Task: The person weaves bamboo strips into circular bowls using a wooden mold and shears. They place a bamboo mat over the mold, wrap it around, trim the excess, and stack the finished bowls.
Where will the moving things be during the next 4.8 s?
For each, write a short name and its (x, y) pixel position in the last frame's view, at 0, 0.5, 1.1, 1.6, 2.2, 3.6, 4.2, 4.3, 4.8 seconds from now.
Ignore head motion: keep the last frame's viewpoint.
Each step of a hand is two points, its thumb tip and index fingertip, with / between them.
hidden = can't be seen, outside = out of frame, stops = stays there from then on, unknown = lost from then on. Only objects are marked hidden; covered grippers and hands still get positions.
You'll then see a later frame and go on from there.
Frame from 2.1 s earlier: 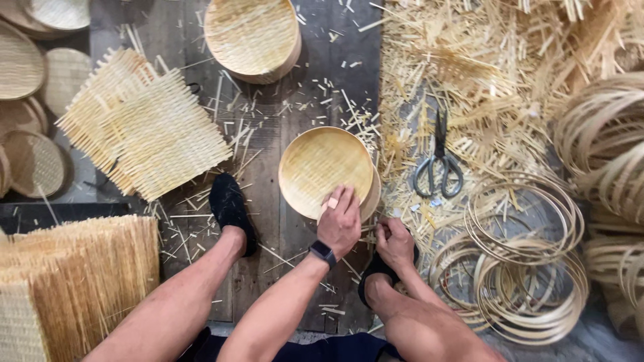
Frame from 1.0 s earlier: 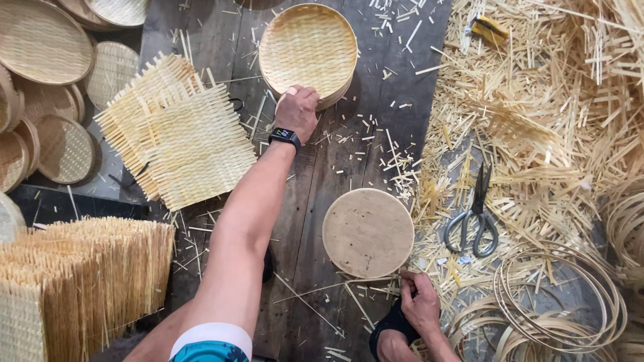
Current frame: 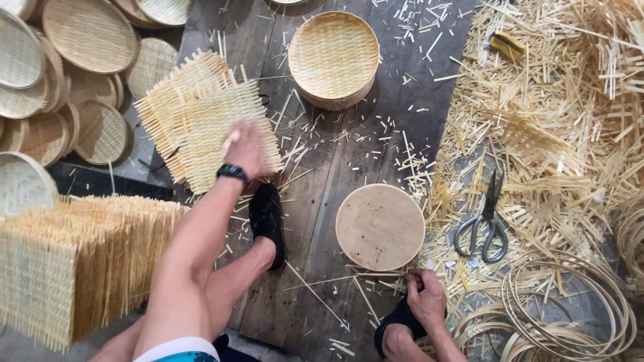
square woven bamboo mat: (227, 135) (218, 131) (385, 239) (383, 231) (383, 224) (377, 213) (412, 280) stops
thin bamboo hoop: hidden hidden hidden hidden hidden (581, 313) outside outside outside
left hand: (269, 165)/(255, 123) (232, 167)/(225, 166) (355, 285)/(368, 275) (336, 222)/(329, 213) (335, 216)/(325, 204) (360, 266)/(357, 265) outside/(536, 358) outside (423, 310)/(461, 354)
right hand: (411, 277)/(412, 273) (410, 277)/(411, 271) (429, 259)/(421, 253) (418, 246)/(425, 240) (417, 247)/(424, 237) (515, 300)/(524, 300) outside outside outside

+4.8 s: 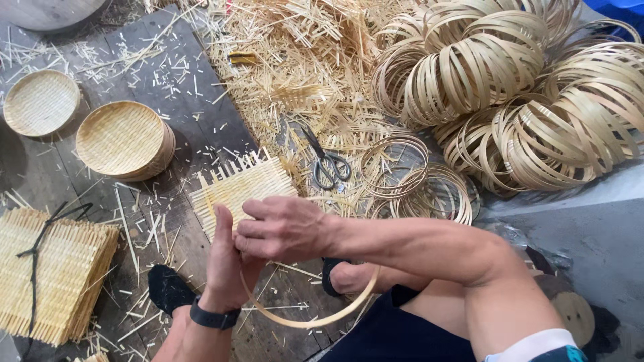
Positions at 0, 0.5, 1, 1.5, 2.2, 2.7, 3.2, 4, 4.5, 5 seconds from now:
thin bamboo hoop: (309, 269) (302, 263) (255, 207) (229, 186) (244, 212) (247, 219) stops
left hand: (218, 210)/(271, 217) (225, 206)/(263, 214) (183, 198)/(196, 210) (160, 197)/(173, 213) (195, 222)/(199, 229) (207, 235)/(206, 235) stops
right hand: (253, 245)/(243, 235) (250, 226)/(253, 210) (293, 152)/(282, 168) (288, 158)/(285, 185) (278, 191)/(281, 189) (279, 199)/(281, 194) (276, 199)/(278, 195) (277, 199)/(280, 195) (259, 216)/(256, 188) (252, 263)/(230, 229)

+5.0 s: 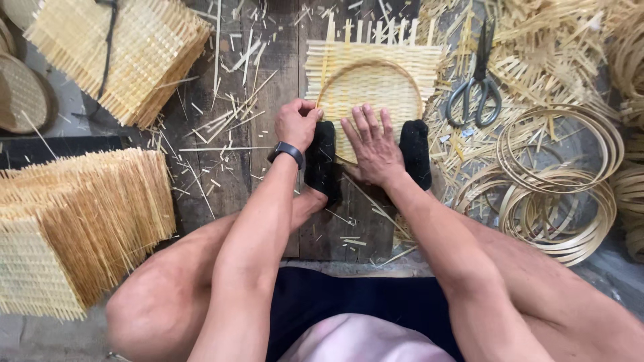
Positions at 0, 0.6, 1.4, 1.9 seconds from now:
square woven bamboo mat: (371, 101) (371, 101) (371, 101) (366, 117)
left hand: (319, 109)/(314, 106) (318, 111)/(313, 107) (320, 96)/(317, 99) (364, 68)/(356, 68)
right hand: (345, 166)/(346, 116) (345, 156)/(347, 118) (346, 144)/(351, 122) (372, 65)/(368, 65)

